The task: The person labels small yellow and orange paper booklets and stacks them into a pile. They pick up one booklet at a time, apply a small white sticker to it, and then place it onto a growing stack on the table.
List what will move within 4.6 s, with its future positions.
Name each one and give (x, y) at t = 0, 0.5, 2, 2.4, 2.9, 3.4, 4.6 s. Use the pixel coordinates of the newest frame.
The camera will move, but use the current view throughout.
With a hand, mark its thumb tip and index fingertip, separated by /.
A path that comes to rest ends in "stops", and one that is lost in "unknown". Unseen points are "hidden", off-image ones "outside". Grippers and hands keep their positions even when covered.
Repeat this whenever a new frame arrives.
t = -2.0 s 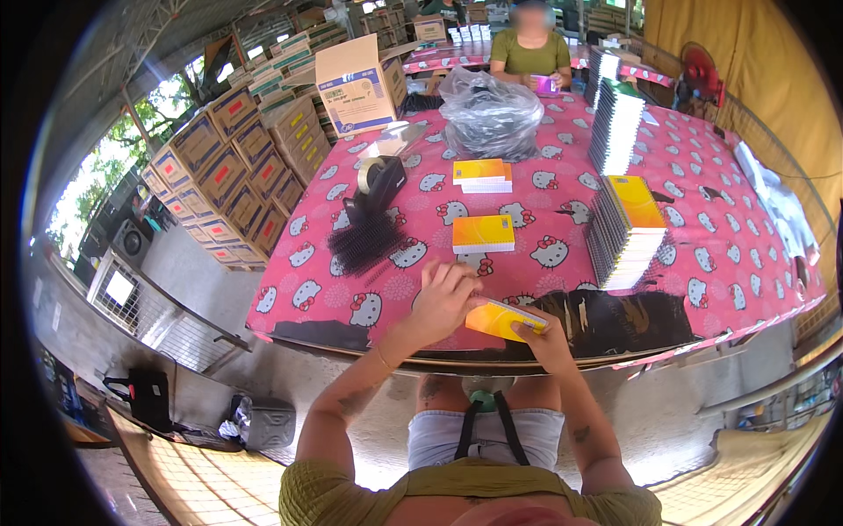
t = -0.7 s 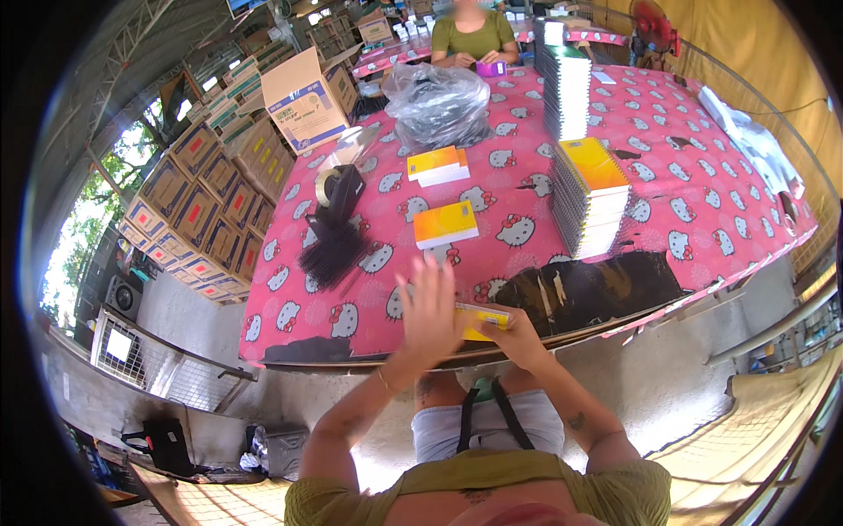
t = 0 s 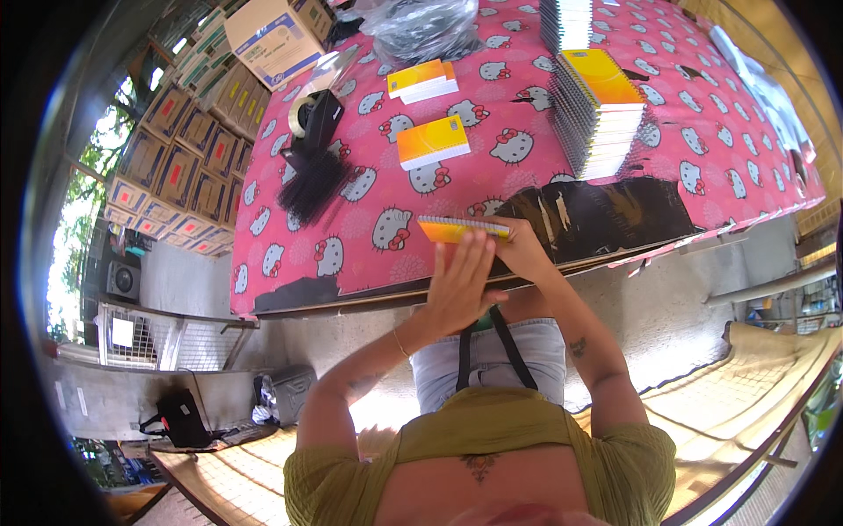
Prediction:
yellow-orange booklet: (464, 233) (479, 229) (611, 79) (605, 73) stops
yellow-orange booklet: (432, 138) (432, 138) (432, 138) (432, 138) (432, 138) (434, 137) (468, 223)
left hand: (511, 292)/(491, 235) (485, 230)/(483, 214) (582, 86)/(593, 80) (565, 71)/(576, 60) (437, 162)/(438, 150) (429, 141)/(429, 137) (355, 199)/(344, 181)
right hand: (481, 236)/(473, 220) (476, 238)/(473, 214) (636, 112)/(637, 88) (640, 111)/(646, 83) (530, 189)/(527, 174) (514, 199)/(508, 181) (483, 230)/(478, 217)

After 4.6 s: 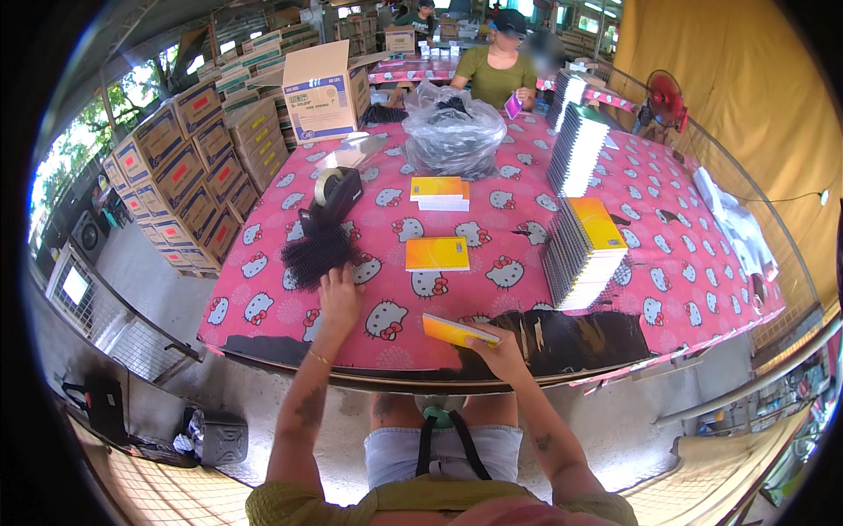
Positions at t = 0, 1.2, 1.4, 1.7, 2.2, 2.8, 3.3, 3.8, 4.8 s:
yellow-orange booklet: (460, 333) (455, 336) (456, 337) (458, 338) (465, 348) (467, 341) (455, 337) (446, 337) (463, 350)
black spiral binding coil: hidden (401, 318) (410, 316) (429, 316) (457, 325) (471, 325) (456, 323) (448, 327) (465, 342)
left hand: (357, 284)/(353, 264) (409, 311)/(406, 316) (419, 314)/(418, 312) (428, 320)/(430, 309) (451, 355)/(439, 306) (469, 395)/(462, 342) (475, 382)/(465, 330) (477, 376)/(465, 326) (467, 342)/(462, 339)
right hand: (468, 342)/(466, 330) (463, 344)/(459, 330) (463, 343)/(458, 330) (466, 343)/(462, 331) (464, 349)/(460, 333) (469, 346)/(464, 331) (461, 346)/(457, 331) (458, 346)/(453, 334) (485, 350)/(490, 345)

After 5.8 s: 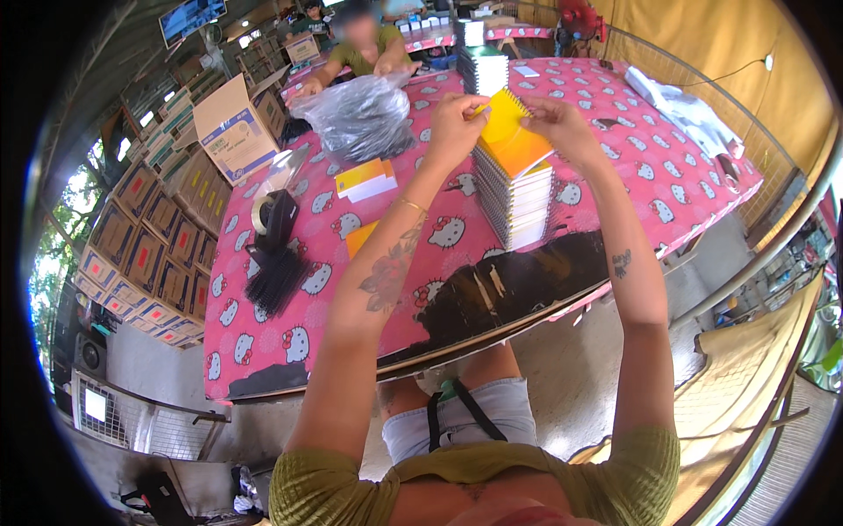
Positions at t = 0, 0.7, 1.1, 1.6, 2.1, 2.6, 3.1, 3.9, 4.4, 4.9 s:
yellow-orange booklet: (511, 134) (515, 150) stops
yellow-orange booklet: (361, 238) (376, 235) (411, 275) (406, 303) (412, 304) (413, 299) (417, 301) (426, 310) (426, 310) (420, 302)
black spiral binding coil: hidden hidden hidden hidden (302, 272) (362, 306) (375, 293) (399, 294) (414, 295) (413, 293)
left hand: (489, 114)/(488, 101) (386, 256)/(388, 240) (411, 276)/(420, 255) (318, 283)/(307, 270) (313, 276)/(311, 269) (372, 302)/(368, 291) (386, 296)/(385, 285) (402, 303)/(389, 278) (426, 317)/(397, 275) (436, 332)/(410, 291)
right hand: (522, 123)/(519, 106) (504, 177)/(511, 151) (449, 273)/(449, 229) (434, 299)/(430, 288) (434, 302)/(428, 288) (434, 299)/(428, 289) (436, 298)/(429, 290) (436, 306)/(430, 295) (432, 306)/(427, 295) (425, 308)/(420, 293)

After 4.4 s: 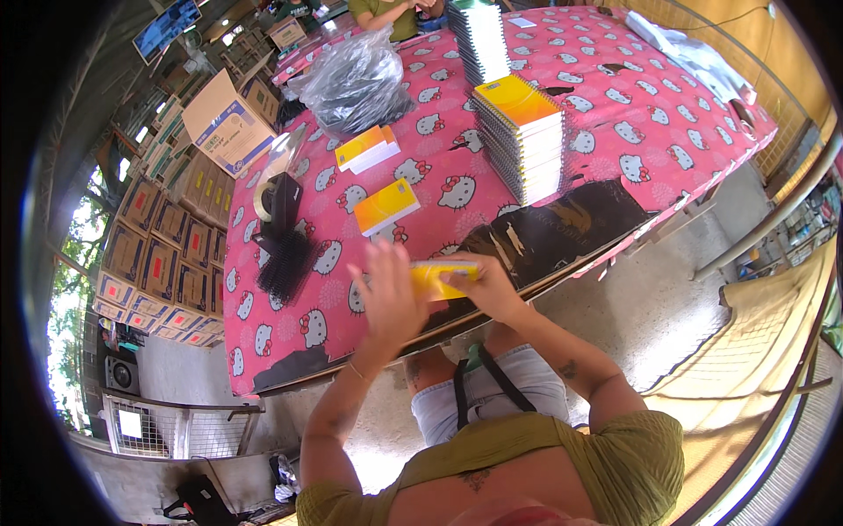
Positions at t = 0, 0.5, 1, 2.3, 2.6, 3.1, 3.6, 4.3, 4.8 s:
yellow-orange booklet: (437, 280) (427, 273) (422, 282) (438, 279) (439, 281) (435, 191) (512, 98) stops
yellow-orange booklet: (386, 205) (386, 205) (386, 205) (386, 205) (386, 205) (386, 205) (386, 205) (385, 206) (455, 252)
black spiral binding coil: (424, 264) (424, 263) (418, 273) (441, 268) (442, 267) (436, 179) (497, 108) hidden hidden
left hand: (440, 286)/(404, 246) (452, 301)/(420, 261) (468, 310)/(435, 268) (450, 274)/(446, 266) (449, 275)/(445, 263) (428, 195)/(433, 177) (499, 115)/(506, 107) (383, 230)/(387, 219) (429, 259)/(431, 239)
right hand: (445, 275)/(438, 264) (438, 277)/(431, 262) (442, 283)/(434, 268) (468, 264)/(461, 257) (470, 263)/(468, 257) (522, 177)/(529, 151) (557, 121)/(555, 98) (583, 190)/(581, 171) (471, 258)/(469, 215)

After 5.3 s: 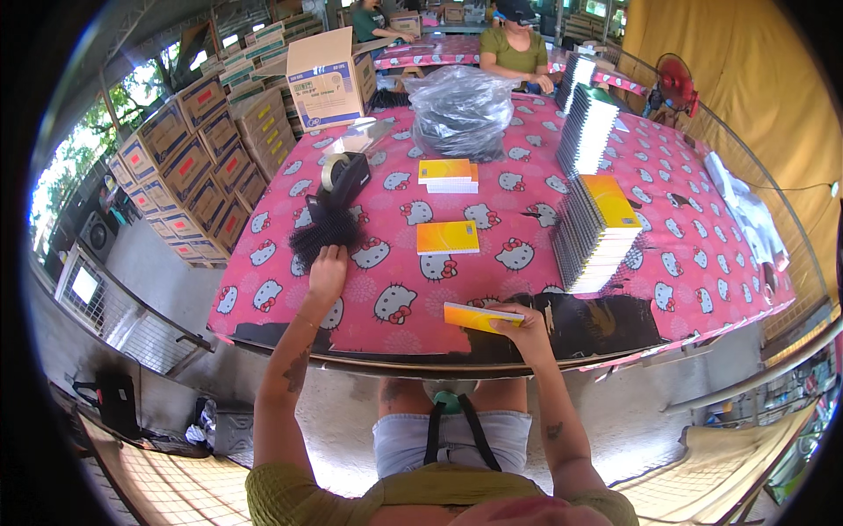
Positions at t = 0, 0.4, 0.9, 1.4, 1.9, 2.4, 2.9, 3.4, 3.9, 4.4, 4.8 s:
black spiral binding coil: hidden hidden (400, 290) (410, 294) (421, 301) (425, 299) (430, 297) (461, 296) (475, 310) (476, 307) (472, 304)
left hand: (345, 260)/(345, 245) (351, 255)/(350, 243) (409, 299)/(410, 280) (419, 301)/(420, 284) (429, 311)/(431, 300) (431, 305)/(432, 297) (438, 302)/(439, 289) (460, 315)/(451, 276) (475, 331)/(461, 278) (490, 349)/(480, 296) (495, 343)/(483, 291)
right hand: (495, 321)/(493, 311) (492, 323)/(490, 312) (480, 323)/(477, 309) (480, 326)/(478, 313) (482, 325)/(479, 312) (484, 322)/(481, 310) (484, 323)/(479, 311) (483, 321)/(481, 308) (476, 324)/(474, 312) stops

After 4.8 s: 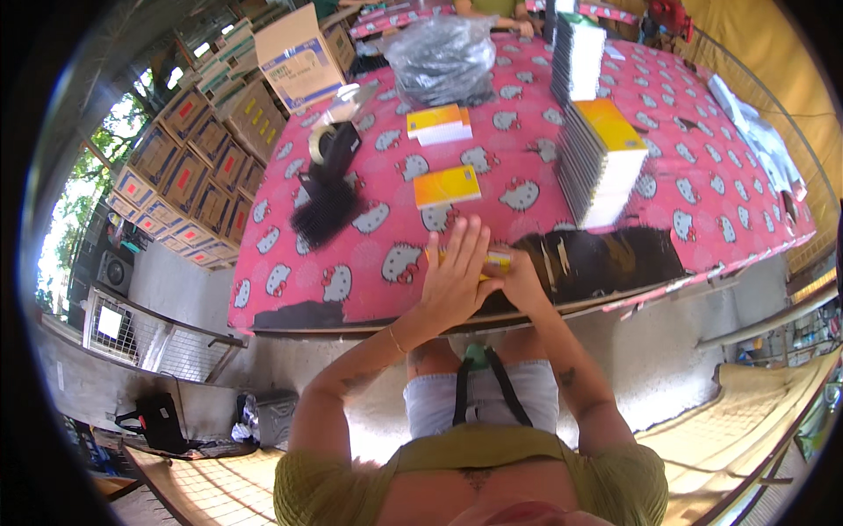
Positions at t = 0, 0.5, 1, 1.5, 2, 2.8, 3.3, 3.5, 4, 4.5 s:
yellow-orange booklet: (472, 263) (474, 265) (477, 267) (484, 271) (607, 105) (610, 124) stops
yellow-orange booklet: (447, 185) (447, 185) (447, 185) (447, 185) (447, 185) (445, 185) (484, 251) (477, 251) stops
black spiral binding coil: (472, 252) (479, 258) (483, 258) (493, 256) (639, 96) hidden hidden hidden hidden hidden
black spiral binding coil: hidden hidden hidden hidden hidden hidden hidden hidden (384, 232) (415, 245)
left hand: (503, 290)/(481, 238) (487, 278)/(483, 249) (490, 267)/(489, 250) (489, 270)/(486, 258) (541, 113)/(536, 87) (442, 205)/(444, 189) (472, 251)/(479, 227) (401, 219)/(397, 207) (391, 234)/(392, 225) (423, 246)/(421, 233)
right hand: (481, 269)/(476, 258) (475, 274)/(472, 260) (486, 273)/(483, 255) (511, 260)/(515, 255) (626, 116)/(625, 89) (586, 143)/(592, 111) (505, 241)/(509, 200) (493, 252)/(493, 234) (486, 255)/(481, 241) (486, 256)/(479, 246)

